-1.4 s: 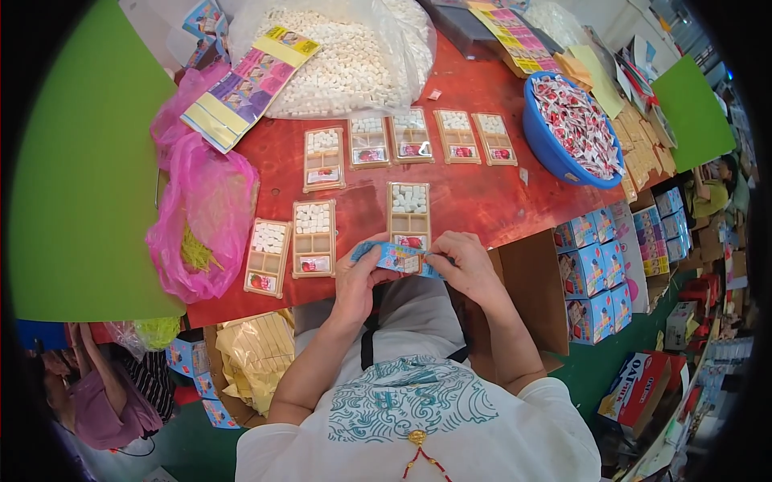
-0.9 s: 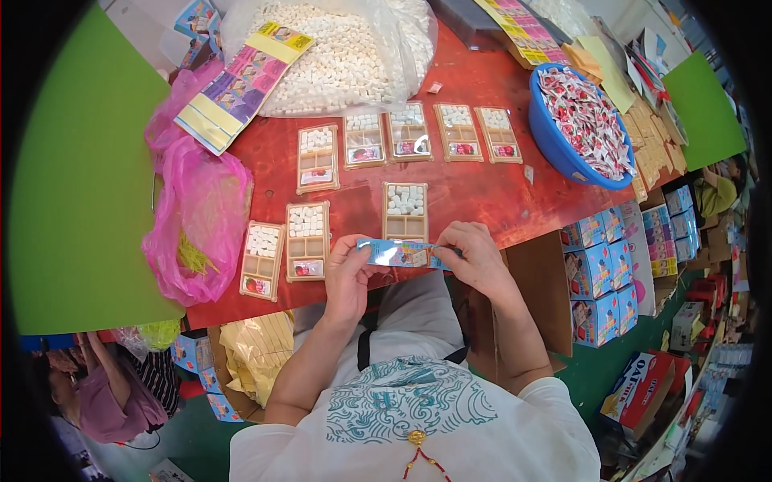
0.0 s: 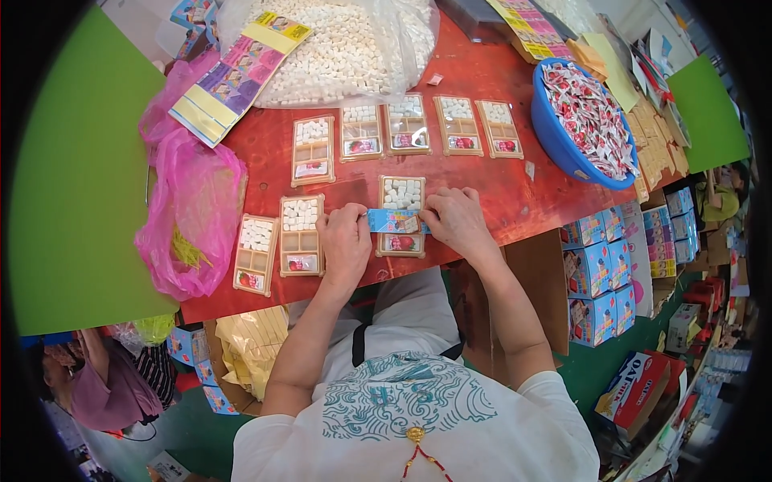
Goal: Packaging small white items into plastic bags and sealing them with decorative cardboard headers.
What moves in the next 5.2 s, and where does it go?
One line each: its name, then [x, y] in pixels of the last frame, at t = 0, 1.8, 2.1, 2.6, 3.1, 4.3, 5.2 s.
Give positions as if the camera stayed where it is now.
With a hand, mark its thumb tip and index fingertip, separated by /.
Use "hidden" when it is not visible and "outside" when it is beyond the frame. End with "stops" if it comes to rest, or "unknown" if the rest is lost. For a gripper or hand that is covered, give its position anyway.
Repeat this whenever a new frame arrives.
blue label strip: [404, 222] [419, 241] [422, 245] [421, 255] [422, 268] [405, 342] [401, 345]
tan tray of white candies: [402, 214] [414, 230] [420, 232] [416, 235] [414, 252] [372, 348] [382, 343]
left hand: [362, 216]/[364, 212] [425, 281]/[422, 240] [424, 286]/[425, 243] [407, 262]/[403, 226] [403, 262]/[409, 235] [366, 323]/[371, 338] [384, 325]/[375, 335]
right hand: [425, 211]/[434, 213] [417, 197]/[428, 190] [421, 206]/[423, 198] [425, 216]/[421, 204] [417, 234]/[409, 219] [407, 327]/[407, 325] [393, 314]/[393, 270]

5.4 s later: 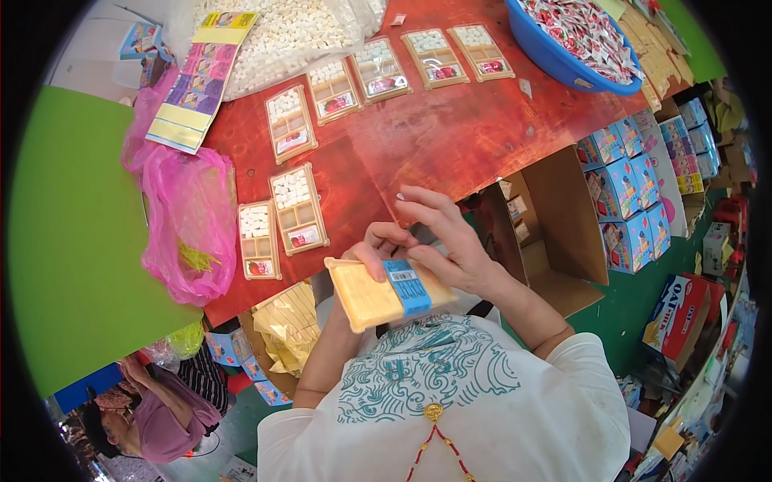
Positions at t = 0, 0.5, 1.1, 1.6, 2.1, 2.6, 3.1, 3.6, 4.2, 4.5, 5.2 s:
blue label strip: [408, 287] [443, 238] [549, 221] hidden hidden hidden hidden hidden hidden hidden hidden
tan tray of white candies: [390, 292] [438, 222] [553, 218] hidden hidden hidden hidden hidden hidden hidden hidden
tan tray of white candies: [298, 208] [298, 208] [298, 208] [347, 189] [360, 189] [388, 178] [397, 175] stops
tan tray of white candies: [258, 240] [258, 240] [258, 240] [258, 240] [258, 240] [273, 216] [269, 235] stops
yellow sheet of colorful labels: [201, 80] [201, 80] [201, 80] [201, 80] [201, 80] [201, 80] [201, 80] [198, 76] [200, 136] [232, 150] [244, 157]
purple label strip: [193, 101] [193, 101] [193, 101] [193, 101] [193, 101] [193, 101] [193, 101] [188, 98] [186, 153] [213, 164] [225, 170]
left hand: [377, 269]/[381, 279] [423, 242]/[430, 223] [370, 233]/[340, 201] [410, 222]/[382, 183] [330, 230]/[302, 202] [327, 208]/[293, 184] [220, 125]/[209, 125] [215, 163]/[212, 156] [225, 173]/[234, 164] [261, 190]/[259, 180] [281, 193]/[275, 177]
right hand: [416, 259]/[404, 212] [449, 243]/[443, 221] [555, 219]/[550, 214] [561, 217]/[575, 207] [356, 200]/[346, 153] [385, 191]/[372, 145] [275, 109]/[263, 87] [223, 104]/[223, 113] [244, 157]/[246, 164] [270, 182]/[269, 177] [289, 186]/[289, 182]

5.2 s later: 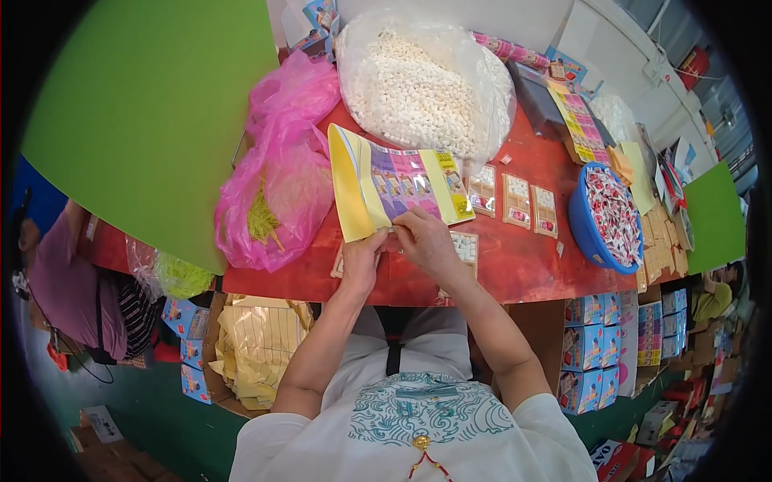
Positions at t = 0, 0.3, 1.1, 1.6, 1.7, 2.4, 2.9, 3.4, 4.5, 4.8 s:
yellow sheet of colorful labels: [398, 187] [399, 182] [396, 168] [406, 176] [405, 178] [407, 188] [425, 159] [377, 102] stops
purple label strip: [381, 184] [382, 182] [381, 163] [390, 170] [390, 170] [395, 179] [518, 139] [551, 196] [415, 223] [431, 243]
left hand: [384, 229]/[383, 214] [384, 227]/[383, 213] [387, 212]/[385, 195] [390, 217]/[390, 201] [391, 215]/[391, 198] [378, 218]/[390, 204] [363, 160]/[370, 137] [365, 136]/[351, 128] [389, 212]/[408, 202] [405, 229]/[420, 217]
right hand: [398, 228]/[400, 225] [398, 228]/[400, 223] [401, 211]/[404, 206] [408, 212]/[408, 210] [408, 211]/[409, 209] [405, 213]/[404, 217] [564, 157]/[558, 153] [560, 197]/[555, 196] [436, 226]/[434, 214] [439, 243]/[442, 236]

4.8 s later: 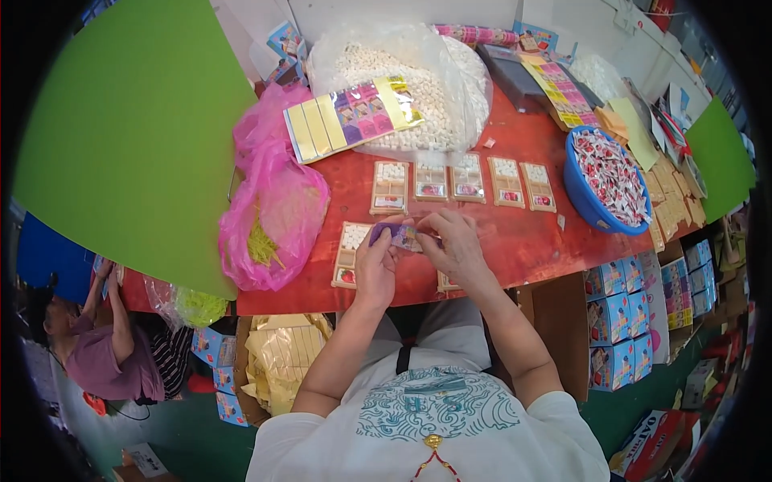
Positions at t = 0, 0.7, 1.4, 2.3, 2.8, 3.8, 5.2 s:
tan tray of white candies: [448, 276] [448, 276] [448, 276] [448, 276] [455, 251] [456, 255] [420, 268]
purple label strip: [403, 236] [475, 244] [454, 260] [452, 258] [453, 258] [462, 273] [434, 285]
left hand: [386, 228]/[400, 214] [433, 285]/[438, 274] [449, 302]/[459, 287] [455, 284]/[453, 263] [457, 289]/[453, 264] [439, 275]/[441, 250] [404, 279]/[404, 259]
right hand: [423, 235]/[425, 228] [482, 238]/[483, 241] [461, 252]/[461, 249] [469, 240]/[469, 235] [468, 228]/[469, 222] [471, 240]/[471, 226] [468, 294]/[461, 281]

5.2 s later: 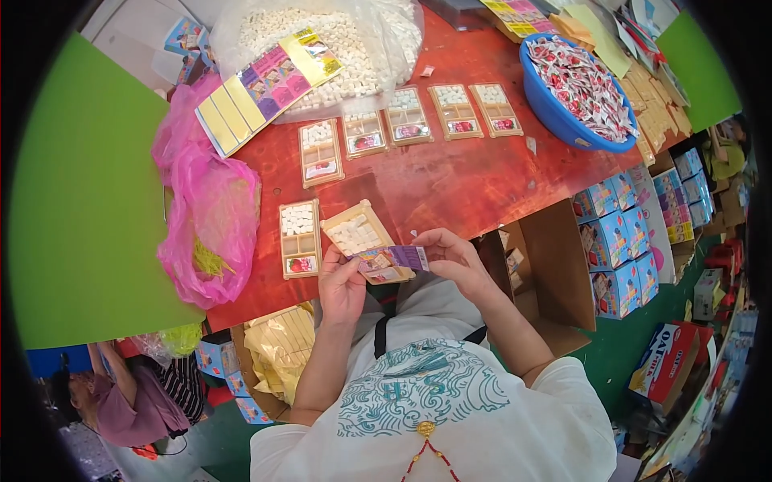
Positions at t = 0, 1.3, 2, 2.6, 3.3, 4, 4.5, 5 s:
tan tray of white candies: [367, 243] [380, 314] [381, 302] [415, 254] hidden hidden hidden hidden
tan tray of white candies: [300, 239] [300, 239] [300, 239] [300, 239] [317, 233] [350, 240] stops
yellow sheet of colorful labels: [267, 89] [267, 89] [267, 89] [267, 89] [267, 89] [267, 89] [259, 91] [278, 155]
purple label strip: [388, 258] [401, 301] [400, 293] [421, 266] hidden hidden hidden hidden
left hand: [355, 257]/[350, 234] [374, 286]/[376, 305] [358, 272]/[375, 290] [416, 276]/[422, 252] [346, 248]/[317, 224] [278, 158]/[276, 150] [251, 136]/[259, 133] [270, 187]/[285, 174]
right hand: [429, 261]/[418, 247] [404, 294]/[402, 287] [404, 277]/[400, 250] [433, 272]/[426, 255] [562, 286]/[568, 285] [330, 130]/[321, 124] [337, 138]/[327, 128] [327, 170]/[302, 152]

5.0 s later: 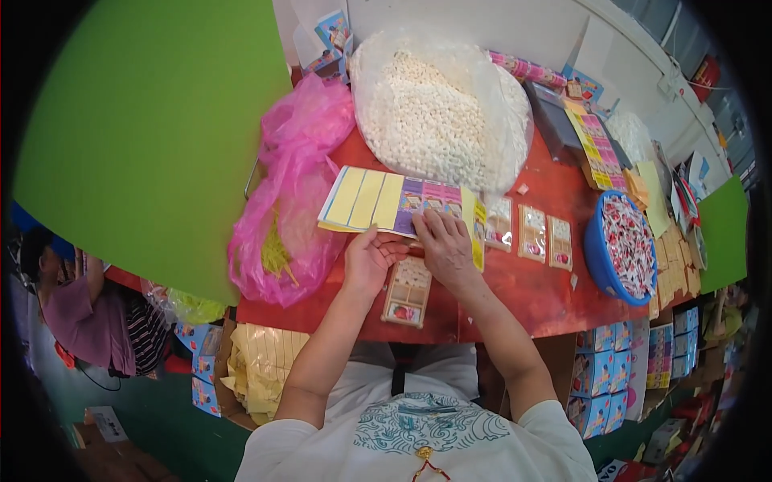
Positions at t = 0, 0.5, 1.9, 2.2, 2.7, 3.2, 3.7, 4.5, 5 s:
yellow sheet of colorful labels: [404, 208] [420, 246] [413, 245] [410, 248] [397, 248] [395, 249] [390, 250] [393, 253] [400, 255]
left hand: [370, 226]/[389, 222] [399, 274]/[411, 275] [395, 281]/[407, 278] [389, 277]/[400, 275] [388, 278]/[394, 275] [388, 281]/[390, 275] [387, 284]/[388, 276] [366, 282]/[374, 274] [370, 277]/[379, 272]
right hand: [428, 239]/[418, 215] [428, 288]/[424, 266] [412, 277]/[411, 279] [405, 277]/[404, 276] [399, 279]/[401, 274] [400, 282]/[401, 281] [398, 283]/[400, 281] [392, 302]/[389, 288] [396, 293]/[392, 282]

